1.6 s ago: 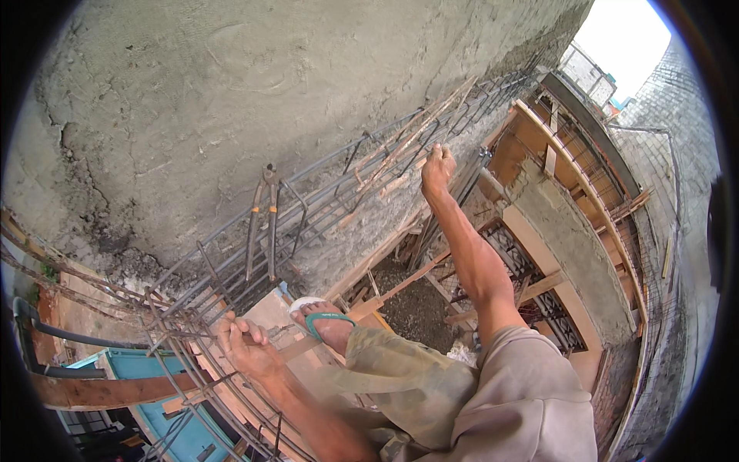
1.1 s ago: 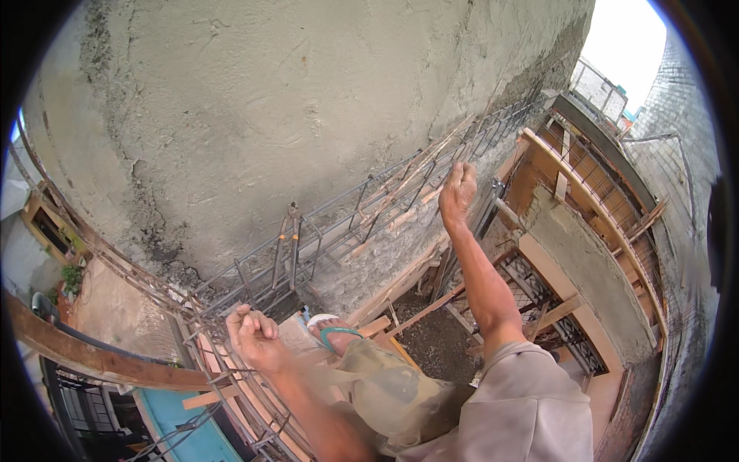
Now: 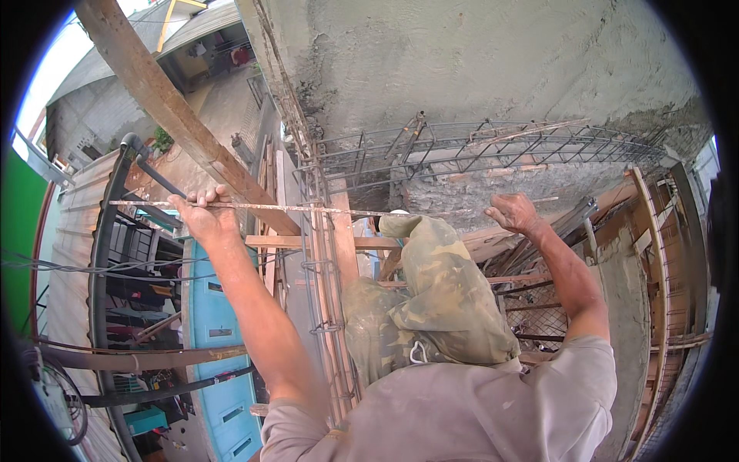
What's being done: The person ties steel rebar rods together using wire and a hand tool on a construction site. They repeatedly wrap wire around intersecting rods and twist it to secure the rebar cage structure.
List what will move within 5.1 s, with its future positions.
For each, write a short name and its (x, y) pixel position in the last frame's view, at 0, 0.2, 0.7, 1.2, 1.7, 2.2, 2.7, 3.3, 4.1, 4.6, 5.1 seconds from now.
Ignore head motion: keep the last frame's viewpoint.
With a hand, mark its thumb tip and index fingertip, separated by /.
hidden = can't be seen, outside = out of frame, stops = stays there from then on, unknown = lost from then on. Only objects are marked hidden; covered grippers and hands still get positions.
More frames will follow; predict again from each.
thin rusty rebar rod: (358, 213) (356, 226) (363, 233) (364, 238) (367, 234) (357, 239) (350, 244) (358, 242) (354, 244) (354, 250) (349, 232)
left hand: (167, 198)/(194, 194) (185, 233)/(207, 226) (197, 258)/(217, 254) (208, 272)/(225, 268) (206, 267)/(226, 266) (189, 270)/(211, 269) (194, 283)/(216, 281) (179, 284)/(202, 280) (192, 293)/(214, 288) (207, 307)/(228, 302) (209, 292)/(228, 285)
right hand: (488, 212)/(499, 209) (487, 212)/(499, 209) (477, 213)/(488, 212) (472, 217)/(484, 220) (479, 210)/(495, 213) (475, 208)/(492, 206) (473, 219)/(489, 223) (465, 212)/(482, 208) (464, 212)/(481, 210) (465, 216)/(484, 213) (468, 179)/(485, 171)

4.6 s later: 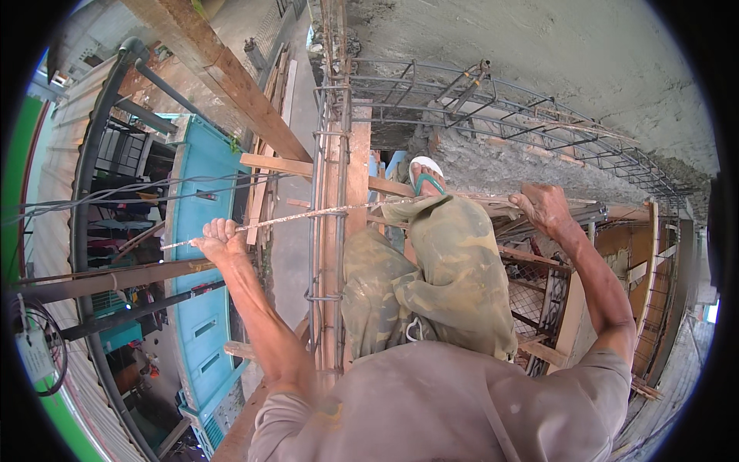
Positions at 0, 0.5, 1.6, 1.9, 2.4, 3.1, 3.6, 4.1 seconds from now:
thin rusty rebar rod: (375, 204) (376, 185) (462, 29) outside (319, 43) (304, 59) (301, 59) (305, 53)
left hand: (185, 244)/(208, 240) (187, 228)/(209, 223) (377, 140)/(413, 161) (340, 186)/(348, 206) (284, 201)/(286, 215) (282, 201)/(289, 212) (288, 200)/(291, 212) (289, 200)/(292, 212)
right hand: (513, 199)/(530, 202) (531, 161)/(551, 159) unknown

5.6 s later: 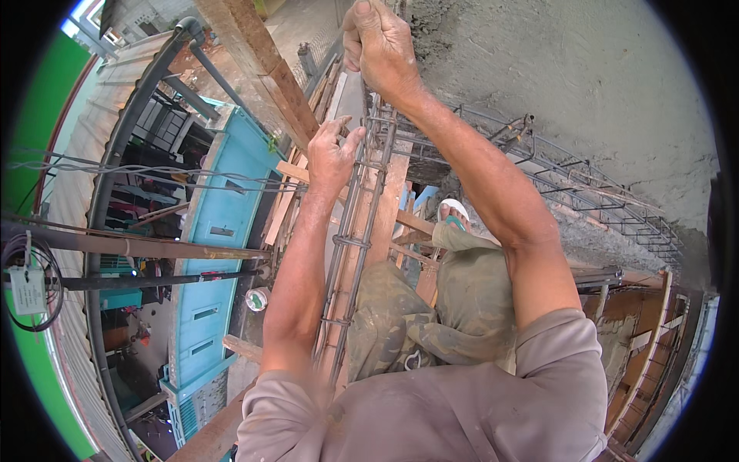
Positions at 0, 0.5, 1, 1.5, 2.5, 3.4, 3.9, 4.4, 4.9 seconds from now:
thin rusty rebar rod: hidden hidden (369, 97) (355, 78) (333, 48) (355, 38) (367, 13) outside outside
pincers with black and orange handles: (512, 129) (512, 129) (512, 129) (512, 129) (512, 129) (512, 129) (529, 113) hidden hidden
left hand: (362, 131)/(352, 123) (372, 147)/(361, 139) (377, 118)/(368, 112) (376, 111)/(370, 116) (363, 108)/(358, 120) (342, 56)/(359, 92) (383, 47)/(378, 77) (381, 63)/(380, 72) (380, 65)/(379, 76)
right hand: (355, 8)/(346, 37) outside/(349, 37) outside/(350, 44) outside/(363, 35) (460, 72)/(474, 71) (506, 134)/(522, 118) (546, 148)/(545, 115) unknown

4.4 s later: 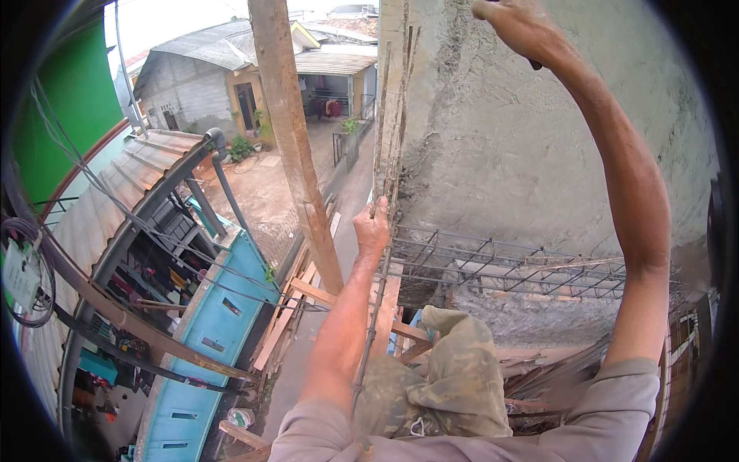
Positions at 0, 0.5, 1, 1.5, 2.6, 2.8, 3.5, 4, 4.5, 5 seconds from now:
thin rusty rebar rod: (380, 150) (377, 156) (379, 160) (374, 203) (338, 233) (342, 234) (343, 213) (341, 226) (335, 219) (332, 228)
pincers with black and orange handles: (533, 61) (477, 37) (439, 48) (445, 103) (488, 224) (487, 222) (496, 229) (502, 233) (500, 242) (498, 241)
left hand: (383, 201)/(381, 207) (382, 202)/(381, 210) (380, 211)/(379, 217) (377, 244)/(378, 253) (346, 232)/(342, 253) (348, 230)/(345, 252) (351, 225)/(348, 249) (362, 228)/(358, 249) (369, 236)/(361, 248) (360, 234)/(354, 249)
right hand: (468, 23)/(469, 16) (467, 36)/(462, 21) (472, 75)/(462, 61) (434, 133)/(446, 125) (494, 237)/(498, 230) (491, 234)/(493, 227) (490, 242)/(498, 238) (494, 240)/(508, 238) (502, 252)/(510, 243) (494, 252)/(506, 245)

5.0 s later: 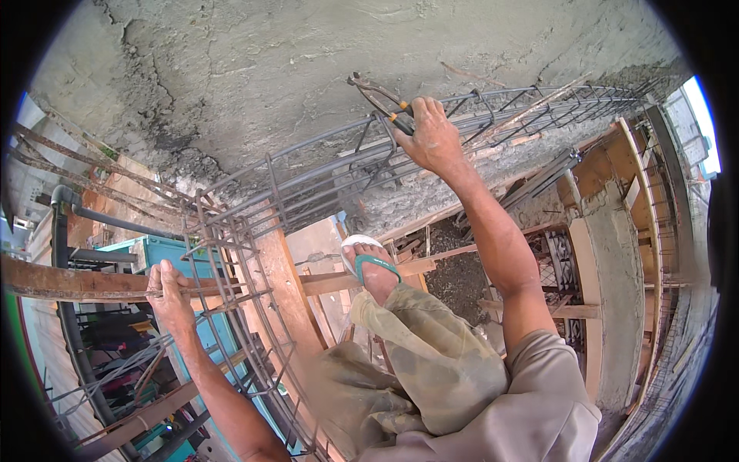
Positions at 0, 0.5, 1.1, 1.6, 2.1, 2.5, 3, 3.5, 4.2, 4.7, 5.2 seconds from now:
thin rusty rebar rod: (127, 293) (130, 287) (110, 266) (123, 240) (129, 235) (128, 241) (124, 256) (145, 226) (179, 193) (194, 193) (196, 192)
pincers with black and orange handles: (396, 110) (407, 104) (394, 123) stops
left hand: (163, 259)/(175, 282) (164, 254)/(178, 273) (181, 253)/(180, 269) (189, 252)/(168, 255) (186, 254)/(184, 263) (180, 250)/(184, 263) (186, 258)/(190, 262) (190, 273)/(196, 272) (193, 263)/(199, 261) (203, 279)/(200, 267) (229, 285)/(233, 288)
right hand: (396, 131)/(415, 111) (407, 126)/(424, 112) (396, 134)/(415, 113) (217, 279)/(212, 261) (204, 312)/(203, 293) (212, 308)/(209, 288) (227, 293)/(235, 298) (296, 245)/(293, 242) (261, 263)/(257, 259) (244, 273)/(247, 269) (243, 276)/(250, 269)

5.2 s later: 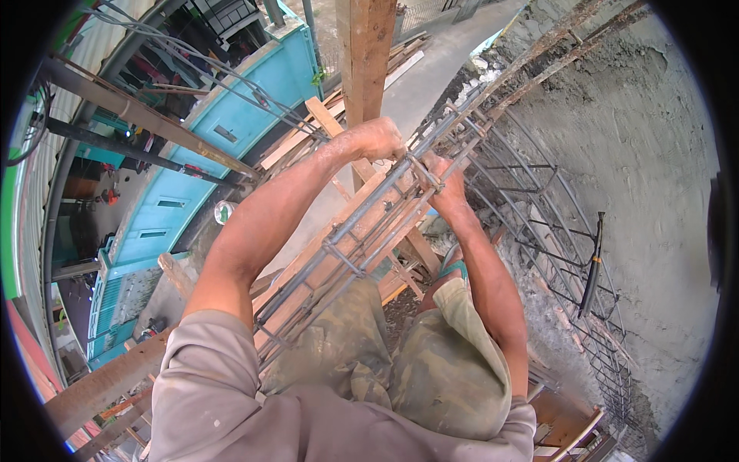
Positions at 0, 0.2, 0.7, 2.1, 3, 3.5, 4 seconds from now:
thin rusty rebar rod: (483, 90) (468, 95) (468, 87) (469, 96) (470, 97) (466, 90) (450, 85)
left hand: (396, 153)/(391, 158) (395, 153)/(386, 159) (410, 156)/(402, 164) (414, 157)/(413, 151) (397, 157)/(407, 144) (423, 161)/(423, 149) (417, 162)/(418, 155)
right hand: (414, 166)/(423, 170) (413, 167)/(422, 168) (413, 169)/(419, 165) (416, 153)/(418, 169) (412, 167)/(416, 166) (414, 157)/(422, 160) (425, 165)/(425, 153)

